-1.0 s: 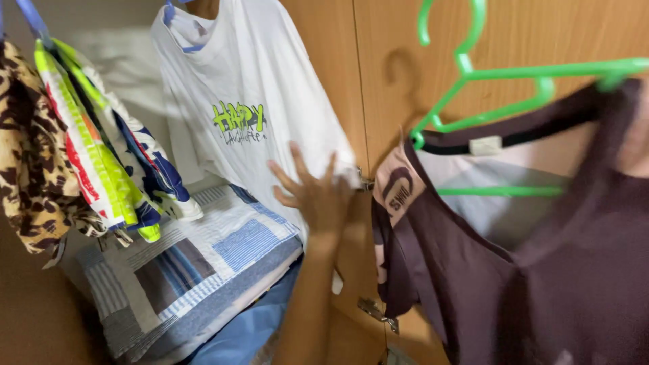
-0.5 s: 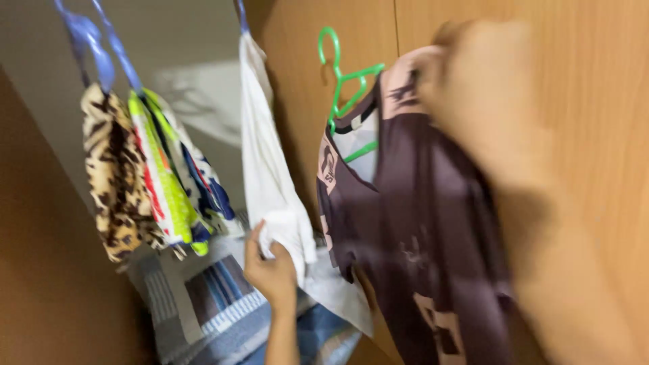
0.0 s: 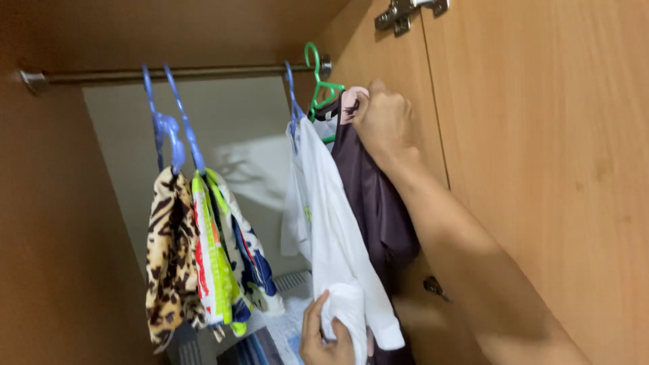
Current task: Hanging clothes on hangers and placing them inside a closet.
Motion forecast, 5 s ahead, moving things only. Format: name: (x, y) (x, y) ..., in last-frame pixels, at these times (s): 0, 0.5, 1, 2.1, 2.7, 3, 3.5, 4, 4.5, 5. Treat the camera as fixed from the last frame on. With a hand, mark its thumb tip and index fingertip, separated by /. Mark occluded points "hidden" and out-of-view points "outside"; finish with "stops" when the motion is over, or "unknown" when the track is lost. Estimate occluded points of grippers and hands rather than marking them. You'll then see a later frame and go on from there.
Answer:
maroon and pink jersey on green hanger: (375, 198) (379, 225) (425, 151) hidden hidden hidden hidden hidden hidden hidden
white T-shirt with green lettering on blue hanger: (330, 233) (339, 241) (377, 173) hidden hidden hidden hidden hidden hidden hidden
left hand: (332, 322)/(324, 294) (364, 323)/(331, 303) outside/(433, 341) unknown
right hand: (360, 95)/(370, 99) (357, 150)/(374, 119) (417, 286)/(444, 254) unknown

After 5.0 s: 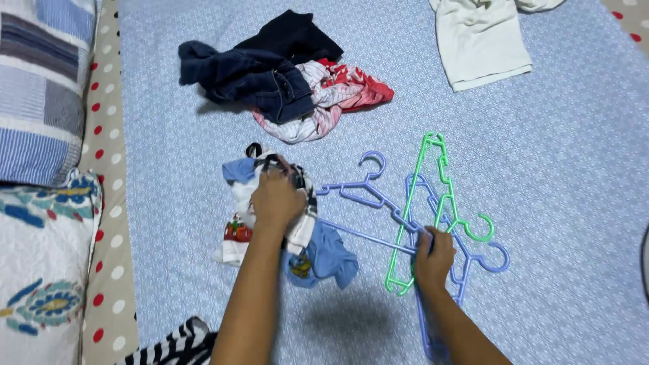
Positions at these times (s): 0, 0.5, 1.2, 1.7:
blue plastic hanger: (363, 211) (356, 191) (370, 200) (495, 249)
red, pink and white garment: (330, 98) (317, 93) (320, 90) (296, 263)
white garment with black and red print: (262, 208) (236, 199) stops
left hand: (298, 190)/(285, 185) (297, 150)/(295, 149) (295, 137)/(290, 139) (284, 361)/(296, 357)
right hand: (424, 234)/(427, 229) (413, 228)/(412, 219) (418, 246)/(416, 236) (547, 310)/(542, 303)

